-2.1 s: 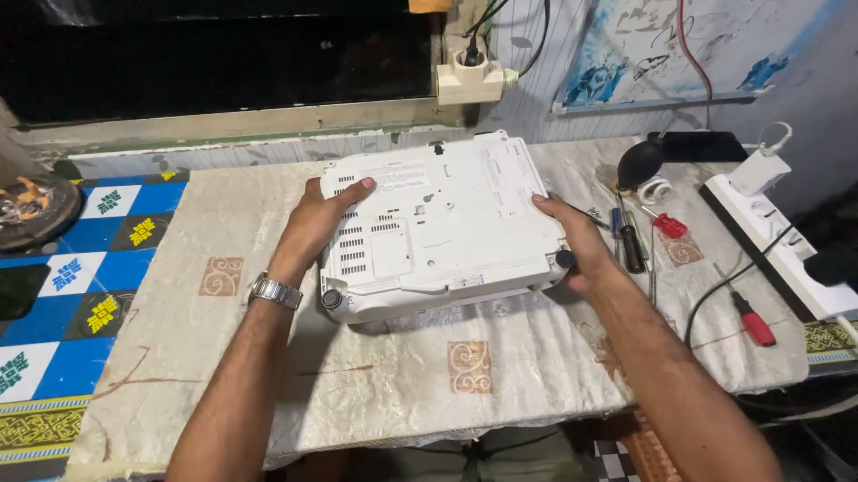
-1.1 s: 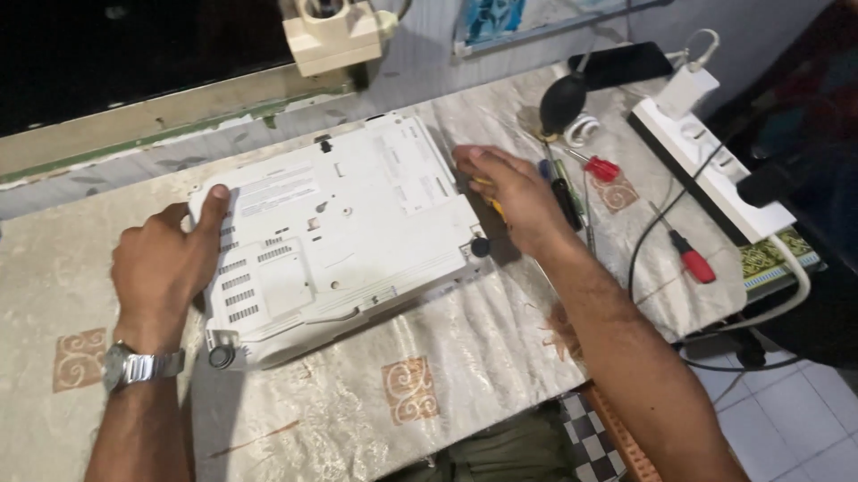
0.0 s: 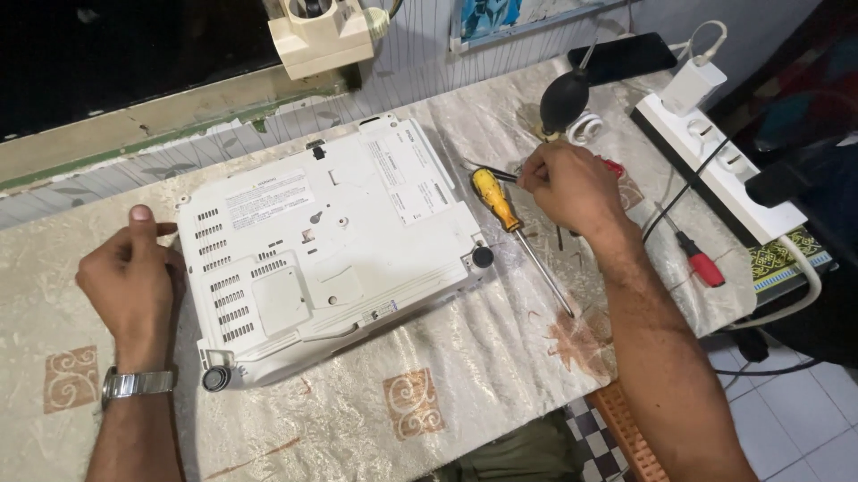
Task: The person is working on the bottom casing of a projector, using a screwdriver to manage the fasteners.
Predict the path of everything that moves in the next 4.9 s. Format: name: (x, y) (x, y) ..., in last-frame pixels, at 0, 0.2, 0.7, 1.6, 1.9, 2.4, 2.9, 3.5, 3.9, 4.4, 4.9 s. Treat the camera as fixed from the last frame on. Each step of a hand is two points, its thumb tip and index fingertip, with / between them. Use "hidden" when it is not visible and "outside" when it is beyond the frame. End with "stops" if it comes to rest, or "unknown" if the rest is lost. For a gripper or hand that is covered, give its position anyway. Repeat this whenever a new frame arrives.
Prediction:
yellow-handled screwdriver: (516, 232) (516, 232) (516, 232) (510, 229) (521, 226) (514, 92) (435, 101) (438, 107) (467, 114) (530, 140) (522, 146)
small screw: hidden hidden (419, 219) (356, 237) (357, 238) (349, 232) (342, 227) (347, 227) (380, 248) (459, 269) (460, 266)
left hand: (138, 209)/(180, 253) (94, 192)/(123, 218) (413, 234)/(403, 221) (346, 243)/(352, 238) (344, 244)/(354, 238) (348, 242)/(351, 235) (338, 237)/(345, 226) (346, 239)/(348, 230) (381, 261)/(384, 238) (437, 310)/(431, 263) (432, 298)/(430, 264)
right hand: (536, 182)/(527, 182) (504, 161)/(509, 158) (423, 222)/(429, 221) (505, 239)/(518, 238) (523, 229)/(529, 235) (482, 134)/(480, 109) (396, 135)/(398, 125) (387, 151)/(404, 134) (418, 165)/(435, 149) (482, 193)/(500, 186) (482, 197)/(499, 191)

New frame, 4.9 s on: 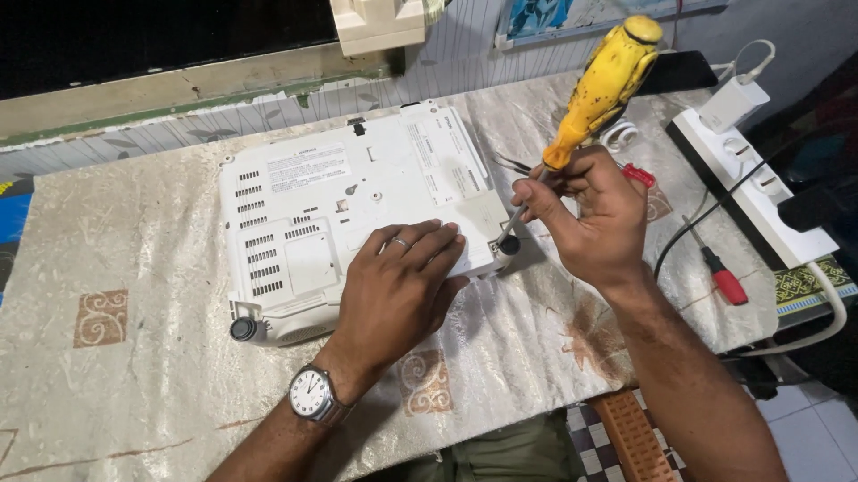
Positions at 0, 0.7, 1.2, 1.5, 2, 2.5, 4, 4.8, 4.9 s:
yellow-handled screwdriver: (571, 134) (577, 147) (562, 151) (565, 155) (557, 131) (553, 131) (542, 159) (533, 163) (538, 166)
small screw: (495, 246) (491, 245) (491, 245) (491, 245) (487, 246) (489, 245) (506, 263) (514, 260) (516, 259)
left hand: (460, 279)/(463, 244) (479, 274)/(444, 222) (475, 268)/(455, 221) (476, 270)/(456, 223) (480, 268)/(450, 223) (488, 273)/(449, 225) (472, 281)/(463, 226) stops
right hand: (526, 180)/(542, 177) (524, 192)/(520, 180) (518, 198)/(517, 188) (508, 200)/(526, 192) (516, 193)/(507, 193) (503, 210)/(493, 193) (478, 134)/(538, 58) (517, 137)/(538, 59) (550, 139)/(546, 60)

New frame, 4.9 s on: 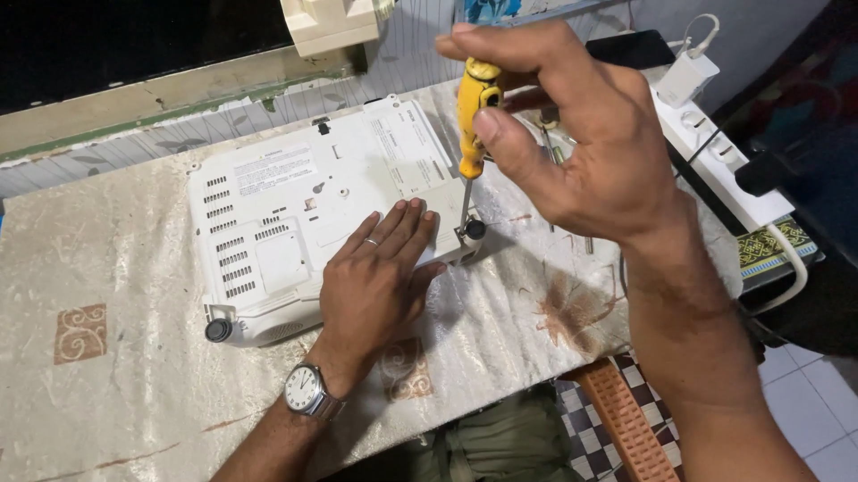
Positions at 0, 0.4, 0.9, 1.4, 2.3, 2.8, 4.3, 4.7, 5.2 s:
yellow-handled screwdriver: (473, 141) (488, 129) (486, 135) (675, 79) (664, 98) (661, 99) (347, 107) (305, 112) (185, 153)
small screw: hidden hidden hidden hidden hidden hidden (231, 229) (223, 236) (226, 284)
left hand: (441, 263)/(435, 212) (441, 261)/(433, 213) (440, 264)/(433, 214) (479, 173)/(501, 180) (497, 138)/(500, 141) (510, 136)/(523, 135) (229, 242)/(226, 223) (223, 247)/(215, 229) (225, 295)/(241, 272)
right hand: (482, 114)/(467, 38) (452, 95)/(522, 50) (441, 134)/(519, 54) (713, 48)/(790, 43) (687, 72)/(747, 69) (683, 71)/(742, 67) (372, 31)/(388, 17) (327, 42)/(336, 3) (154, 101)/(154, 18)

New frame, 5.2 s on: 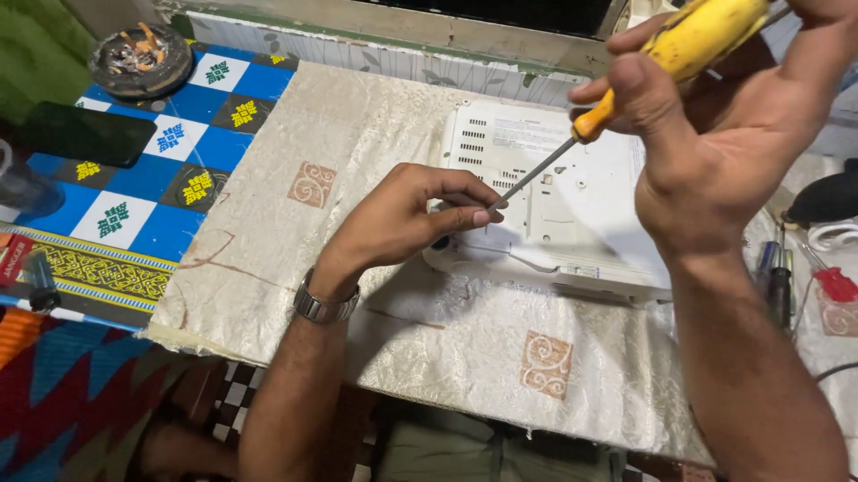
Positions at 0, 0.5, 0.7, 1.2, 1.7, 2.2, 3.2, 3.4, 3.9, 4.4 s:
yellow-handled screwdriver: (623, 94) (524, 138) (517, 144) (499, 160) (479, 158) (461, 163) (464, 148) (452, 151) (459, 143) (461, 147)
small screw: (492, 209) (469, 226) (466, 228) hidden hidden hidden hidden hidden hidden hidden
left hand: (491, 217)/(505, 206) (466, 233)/(477, 224) (464, 235)/(476, 227) (462, 238)/(473, 232) (470, 240)/(477, 232) (462, 237)/(477, 234) (466, 238)/(483, 224) (456, 236)/(464, 236) (460, 233)/(468, 230) (464, 238)/(482, 226)
right hand: (625, 43)/outside (494, 119)/(578, 33) (490, 128)/(568, 39) (465, 188)/(511, 70) (487, 156)/(472, 61) (464, 140)/(448, 76) (409, 163)/(425, 81) (411, 194)/(401, 98) (433, 175)/(433, 82) (416, 185)/(461, 76)

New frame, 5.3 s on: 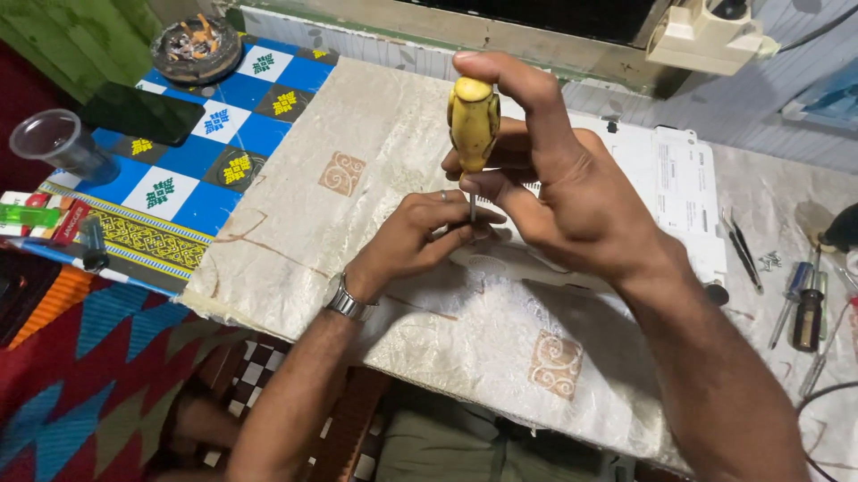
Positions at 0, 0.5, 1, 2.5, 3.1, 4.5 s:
yellow-handled screwdriver: (473, 145) (624, 100) outside outside (814, 102) (744, 130)
small screw: hidden hidden hidden (691, 195) (608, 181) (623, 248)
left hand: (481, 229)/(497, 224) (497, 237)/(515, 198) (543, 279)/(581, 231) (631, 226)/(628, 185) (605, 198)/(601, 182) (619, 258)/(618, 262)
right hand: (505, 182)/(467, 68) (580, 112)/(752, 10) outside outside (828, 81)/(855, 72) (685, 142)/outside

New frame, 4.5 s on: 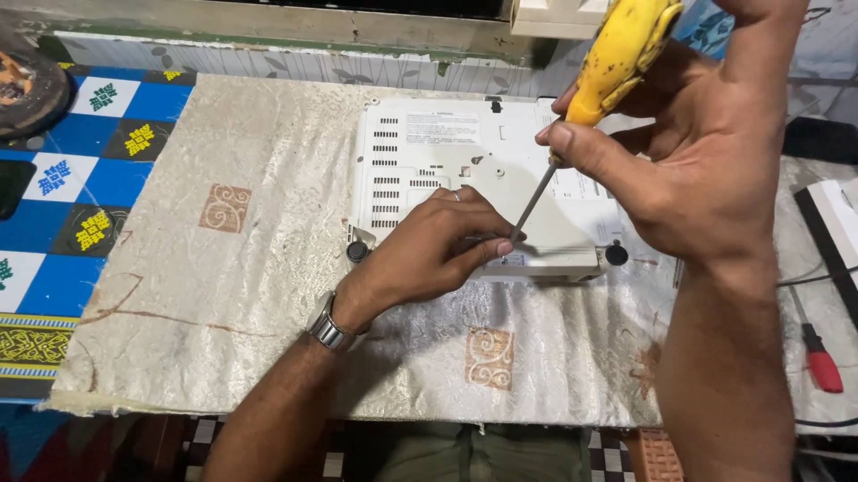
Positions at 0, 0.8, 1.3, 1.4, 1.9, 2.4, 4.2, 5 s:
yellow-handled screwdriver: (587, 107) (576, 147) (574, 150) (579, 153) (572, 167) (585, 175) (812, 100) (787, 146)
left hand: (515, 248)/(519, 249) (512, 256)/(515, 249) (520, 252)/(514, 253) (520, 250)/(510, 254) (524, 251)/(511, 257) (541, 249)/(527, 224) (527, 258)/(540, 240) (511, 270)/(533, 244)
right hand: (542, 125)/outside (534, 167)/(638, 42) (554, 180)/(585, 43) (597, 136)/(595, 37) (549, 191)/(592, 73) (548, 221)/(616, 104) outside (814, 105)/outside

